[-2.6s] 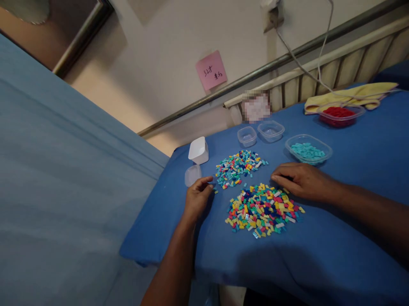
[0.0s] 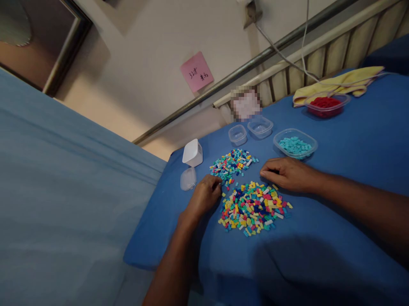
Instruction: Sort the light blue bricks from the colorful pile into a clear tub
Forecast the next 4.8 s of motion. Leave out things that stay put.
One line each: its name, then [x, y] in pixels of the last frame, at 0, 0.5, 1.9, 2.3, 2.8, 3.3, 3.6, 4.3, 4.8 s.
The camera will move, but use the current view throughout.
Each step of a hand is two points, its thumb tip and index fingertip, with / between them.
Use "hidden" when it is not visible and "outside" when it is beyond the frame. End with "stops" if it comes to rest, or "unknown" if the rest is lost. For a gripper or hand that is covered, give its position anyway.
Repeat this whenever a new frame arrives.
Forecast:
small pink brick: [228, 189] [228, 189] [228, 189] [236, 180] [226, 182] [229, 188] [229, 188] hidden hidden
left hand: [217, 187]/[222, 184] [215, 199]/[224, 198] [225, 178]/[230, 177] [233, 182]/[240, 179] [228, 184]/[232, 182] [225, 188]/[233, 182] [224, 186]/[229, 186] [223, 191]/[230, 187] [219, 189]/[228, 185]

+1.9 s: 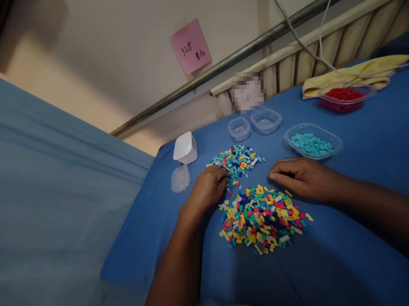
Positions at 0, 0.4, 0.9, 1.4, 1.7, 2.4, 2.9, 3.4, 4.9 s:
small pink brick: [229, 192] [240, 182] [230, 185] [231, 192] [231, 192] hidden hidden hidden hidden
left hand: [225, 179]/[231, 178] [236, 185]/[244, 181] [231, 188]/[236, 186] [226, 191]/[234, 184] [224, 189]/[230, 188] [223, 194]/[232, 190] [219, 192]/[229, 187] [228, 195]/[234, 196] [241, 178]/[246, 179]

